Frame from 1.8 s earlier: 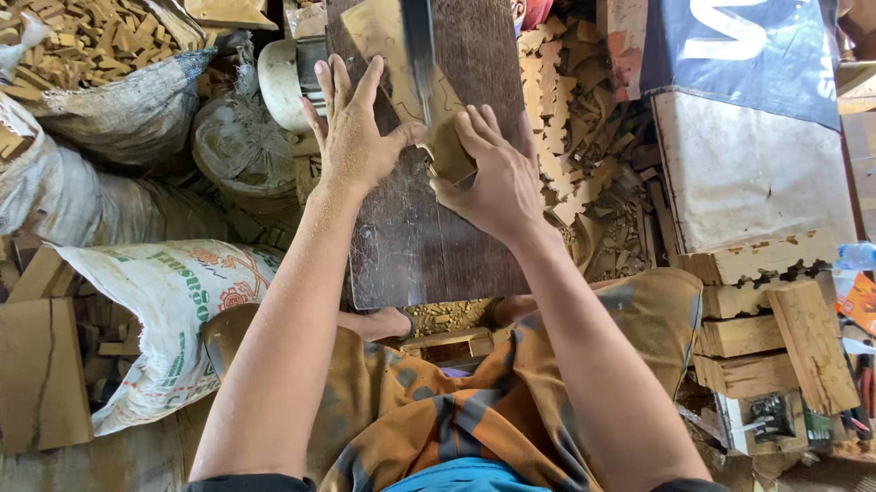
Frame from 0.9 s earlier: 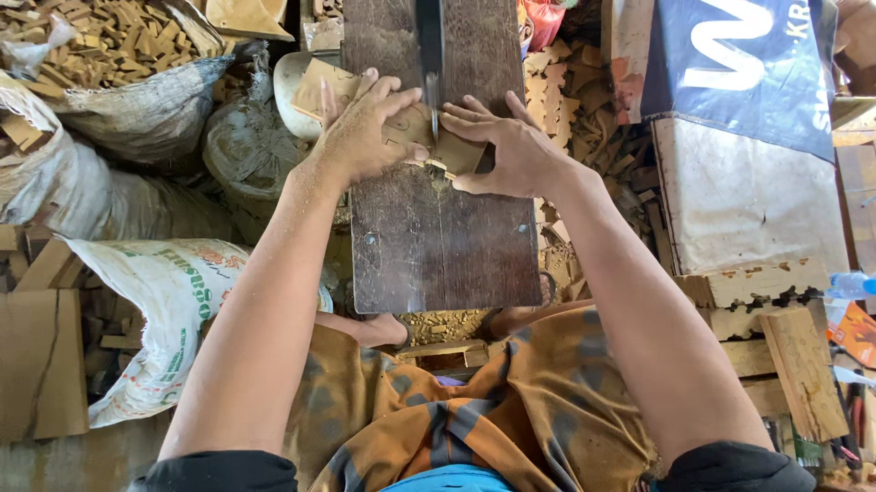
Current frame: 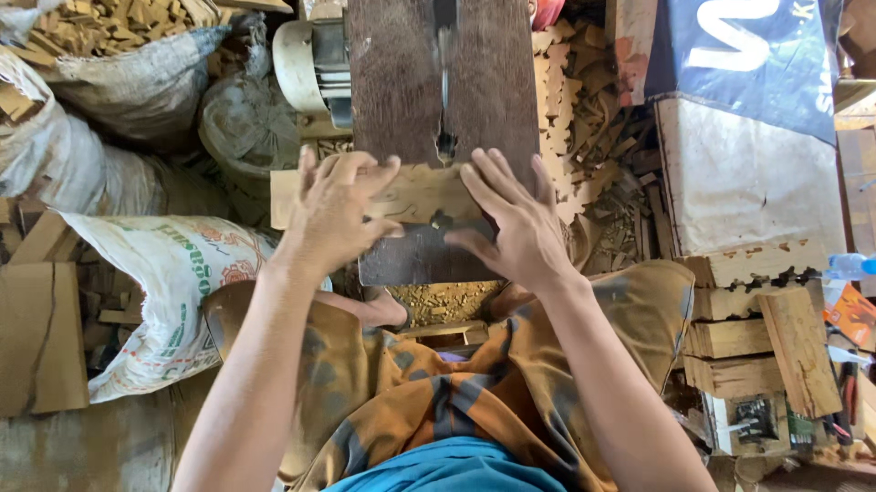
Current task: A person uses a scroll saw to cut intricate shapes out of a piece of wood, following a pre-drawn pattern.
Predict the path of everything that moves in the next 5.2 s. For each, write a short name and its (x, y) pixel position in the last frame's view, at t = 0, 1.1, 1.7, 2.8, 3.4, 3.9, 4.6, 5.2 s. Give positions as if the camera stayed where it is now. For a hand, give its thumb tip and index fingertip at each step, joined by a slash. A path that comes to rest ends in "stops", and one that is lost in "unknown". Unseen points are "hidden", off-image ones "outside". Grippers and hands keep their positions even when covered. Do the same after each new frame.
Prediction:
wooden board with drawn pattern: (390, 197) (392, 160) (417, 197) (481, 194) (512, 176) (497, 151) (493, 119) (475, 193)
left hand: (402, 224)/(399, 165) (358, 198)/(329, 140) (355, 284)/(357, 237) (524, 288)/(485, 238) (408, 114)/(405, 104) (424, 106)/(418, 120) (418, 106)/(415, 126) (459, 241)/(408, 161)
right hand: (441, 241)/(461, 173) (459, 177)/(463, 128) (507, 148)/(455, 107) (433, 203)/(436, 92) (460, 197)/(427, 74) (466, 168)/(482, 92) (477, 145)/(485, 93) (463, 231)/(504, 151)

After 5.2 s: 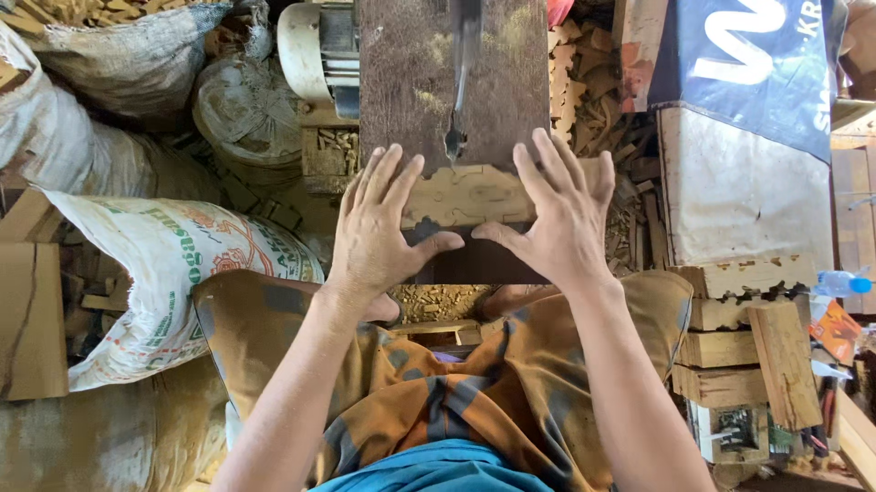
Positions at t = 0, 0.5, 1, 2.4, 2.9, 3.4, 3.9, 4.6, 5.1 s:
wooden board with drawn pattern: (486, 195) (466, 165) (464, 159) (458, 149) (471, 154) (475, 142) (481, 131) stops
left hand: (469, 244)/(419, 158) (443, 194)/(395, 121) (445, 191)/(394, 120) (439, 189)/(394, 113) (420, 226)/(419, 182) (474, 228)/(452, 194) (504, 219)/(474, 191) (496, 213)/(469, 184) (487, 213)/(459, 182)
right hand: (472, 233)/(518, 153) (462, 202)/(490, 129) (463, 199)/(492, 119) (469, 187)/(489, 111) (493, 112)/(468, 91) (457, 86)/(430, 55) (439, 82)/(412, 66) (443, 74)/(419, 59) (454, 67)/(437, 45)

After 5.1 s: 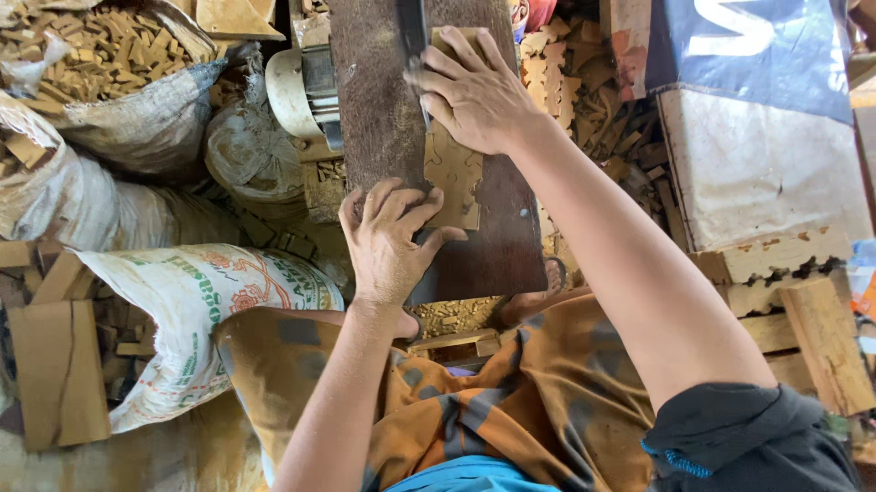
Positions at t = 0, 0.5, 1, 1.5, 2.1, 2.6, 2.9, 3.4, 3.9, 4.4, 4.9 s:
wooden board with drawn pattern: (453, 145) (454, 150) (450, 147) (453, 142) (445, 135) (432, 102) (421, 100) (421, 106) (401, 121) (402, 140) (401, 149)
left hand: (468, 228)/(439, 202) (433, 227)/(416, 198) (414, 222)/(411, 187) (426, 224)/(416, 186) (458, 213)/(432, 186) (475, 211)/(447, 185) (457, 199)/(452, 183) (362, 156)/(402, 97) (379, 143)/(381, 136) (378, 171)/(370, 170) (395, 191)/(384, 185)
right hand: (422, 93)/(406, 73) (437, 97)/(429, 70) (449, 100)/(446, 74) (441, 93)/(437, 67) (413, 94)/(392, 51) (462, 152)/(458, 150) (461, 184)/(459, 171) (439, 204)/(457, 167) (470, 186)/(462, 142) (483, 150)/(449, 118) (488, 123)/(437, 105)

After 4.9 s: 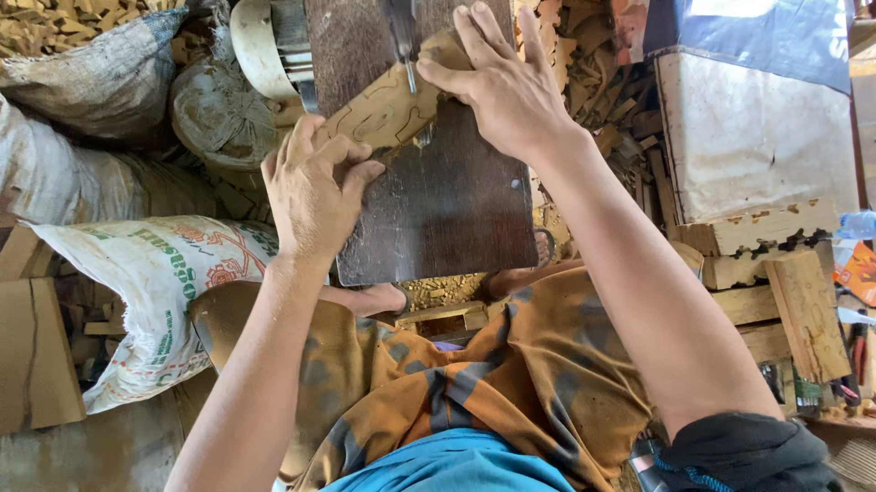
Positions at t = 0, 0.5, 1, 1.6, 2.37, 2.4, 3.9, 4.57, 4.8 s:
wooden board with drawn pattern: (383, 115) (386, 110) (399, 93) (399, 66) (395, 57) (396, 58) (471, 227) (407, 199) (412, 180)
left hand: (378, 161)/(365, 154) (381, 166)/(369, 159) (357, 121)/(357, 122) (404, 89)/(378, 62) (408, 84)/(380, 65) (408, 84)/(380, 66) (194, 383)/(189, 361) (397, 296)/(349, 232) (399, 272)/(356, 221)
right hand: (479, 85)/(423, 64) (459, 89)/(413, 62) (475, 130)/(455, 84) (454, 158)/(459, 118) (458, 143)/(462, 105) (458, 143)/(461, 104) (485, 287)/(467, 241) (473, 145)/(461, 114) (471, 121)/(460, 99)

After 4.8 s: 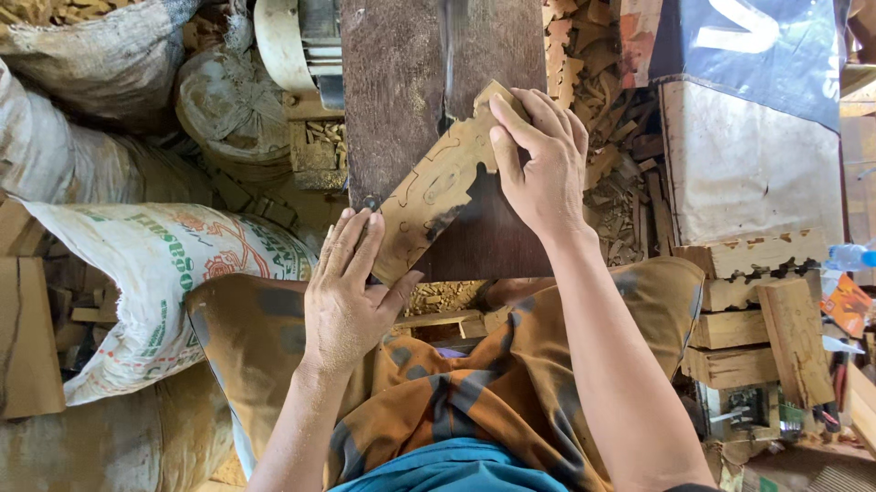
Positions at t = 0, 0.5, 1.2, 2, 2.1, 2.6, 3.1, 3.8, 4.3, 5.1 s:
wooden board with drawn pattern: (438, 182) (437, 173) (440, 168) (431, 160) (433, 161) (417, 150) (411, 122) (410, 117) (408, 152) (434, 171)
left hand: (418, 273)/(379, 219) (415, 257)/(380, 206) (408, 254)/(377, 200) (403, 244)/(375, 192) (400, 244)/(374, 188) (350, 201)/(345, 130) (360, 82)/(351, 49) (344, 87)/(346, 60) (335, 191)/(336, 151) (394, 266)/(389, 241)
right hand: (500, 128)/(491, 106) (501, 117)/(490, 98) (495, 118)/(489, 88) (492, 113)/(484, 79) (493, 113)/(484, 81) (503, 176)/(496, 121) (444, 190)/(484, 142) (463, 187)/(487, 136) (486, 129)/(484, 91) (472, 89)/(452, 63)

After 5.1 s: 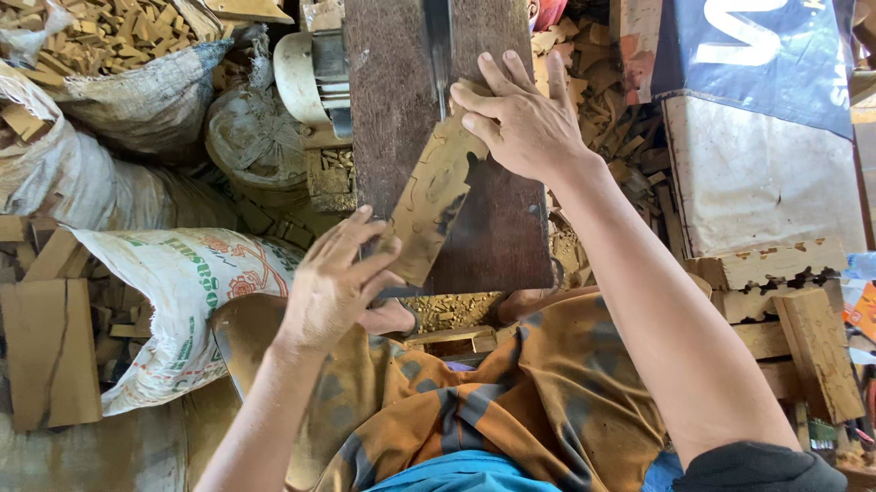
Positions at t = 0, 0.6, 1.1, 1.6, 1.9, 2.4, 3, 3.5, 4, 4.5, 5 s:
wooden board with drawn pattern: (435, 189) (461, 180) (470, 175) (474, 163) (476, 158) (475, 152) (480, 140) (478, 159) (476, 164) (476, 156) (475, 155)
left hand: (401, 277)/(396, 254) (473, 287)/(451, 259) (512, 274)/(489, 257) (544, 256)/(515, 243) (558, 246)/(528, 234) (559, 228)/(540, 211) (539, 235)/(523, 218) (514, 253)/(502, 231) (487, 260)/(479, 232) (479, 253)/(474, 227) (476, 256)/(472, 227)
right hand: (468, 114)/(450, 91) (450, 113)/(435, 89) (447, 114)/(448, 46) (436, 109)/(441, 45) (434, 114)/(420, 50) (418, 110)/(407, 82) (417, 86)/(423, 66) (433, 83)/(439, 67) (451, 85)/(451, 60) (455, 128)/(458, 58) (449, 121)/(461, 43)

